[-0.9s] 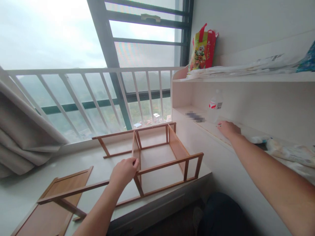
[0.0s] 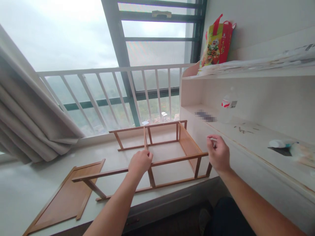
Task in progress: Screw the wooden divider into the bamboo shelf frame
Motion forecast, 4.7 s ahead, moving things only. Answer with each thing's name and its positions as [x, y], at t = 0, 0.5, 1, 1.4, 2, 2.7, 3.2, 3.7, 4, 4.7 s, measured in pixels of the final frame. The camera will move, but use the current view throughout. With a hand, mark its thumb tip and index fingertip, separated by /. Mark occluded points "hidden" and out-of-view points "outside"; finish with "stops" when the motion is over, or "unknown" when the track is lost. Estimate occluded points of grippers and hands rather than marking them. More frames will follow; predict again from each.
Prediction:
wooden divider panel: [146, 146] [153, 146] [157, 145] stops
small metal hex key: [213, 140] [208, 143] [219, 150] [188, 172] [183, 171] [180, 172] [179, 173] [176, 178] [174, 177] [172, 175]
small metal screw: hidden hidden [210, 143] [181, 166] [173, 166] [171, 167] [168, 171] [167, 170] [165, 169] [164, 168]
left hand: [150, 154]/[149, 161] [160, 153]/[160, 159] [166, 151]/[165, 159] [167, 154]/[166, 159] [166, 154]/[165, 160] [166, 154]/[164, 160] stops
right hand: [208, 138]/[207, 137] [204, 139]/[204, 138] [210, 145]/[209, 144] [180, 167]/[179, 167] [174, 167]/[174, 166] [171, 168]/[171, 168] [169, 170]/[170, 169] [169, 173]/[168, 171] [167, 172]/[165, 170] [166, 171]/[164, 169]

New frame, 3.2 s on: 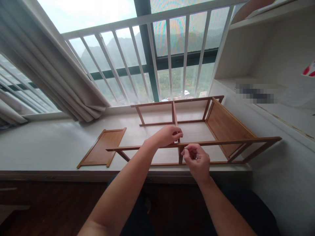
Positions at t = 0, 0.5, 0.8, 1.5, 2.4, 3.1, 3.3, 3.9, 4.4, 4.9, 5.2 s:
small metal hex key: [196, 157] [191, 160] [189, 159] [187, 157] [189, 158] [190, 157] [190, 158] hidden hidden hidden hidden
right hand: [184, 151]/[185, 150] [184, 153]/[182, 151] [182, 152]/[179, 149] [180, 150]/[178, 148] [182, 151]/[181, 149] stops

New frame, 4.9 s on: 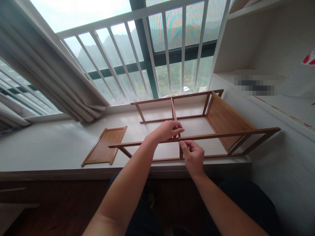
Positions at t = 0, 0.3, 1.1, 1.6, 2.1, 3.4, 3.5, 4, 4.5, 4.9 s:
small metal hex key: hidden hidden hidden hidden hidden [192, 161] [184, 157] [187, 160] [189, 150] [185, 148]
right hand: [182, 142]/[181, 145] [181, 142]/[180, 145] [182, 143]/[181, 145] [182, 143]/[181, 147] [181, 143]/[181, 147] [184, 157]/[180, 157] [185, 156]/[183, 156] [182, 158]/[180, 158] [192, 157]/[192, 157] [188, 153]/[187, 154]

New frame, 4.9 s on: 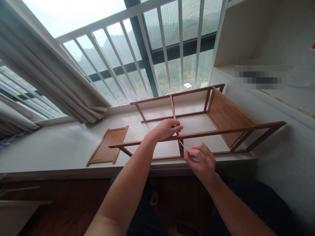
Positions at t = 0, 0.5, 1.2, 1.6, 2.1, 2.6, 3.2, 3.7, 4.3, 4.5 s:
wooden divider panel: [174, 115] [173, 115] [169, 117] [169, 118] [166, 118] [166, 117] [168, 118] stops
right hand: [187, 151]/[185, 152] [185, 153]/[180, 151] [185, 152]/[184, 152] [181, 150]/[183, 159] [181, 152]/[182, 156] [186, 153]/[188, 159] [185, 151]/[187, 157] stops

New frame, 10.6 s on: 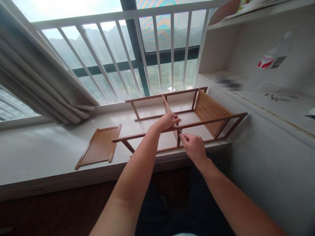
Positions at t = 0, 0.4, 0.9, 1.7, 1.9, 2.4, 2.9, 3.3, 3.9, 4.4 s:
right hand: [181, 134]/[183, 143] [180, 133]/[178, 140] [181, 131]/[176, 135] [182, 133]/[184, 145] [182, 136]/[184, 146] [181, 138]/[185, 146] [184, 137]/[187, 143] stops

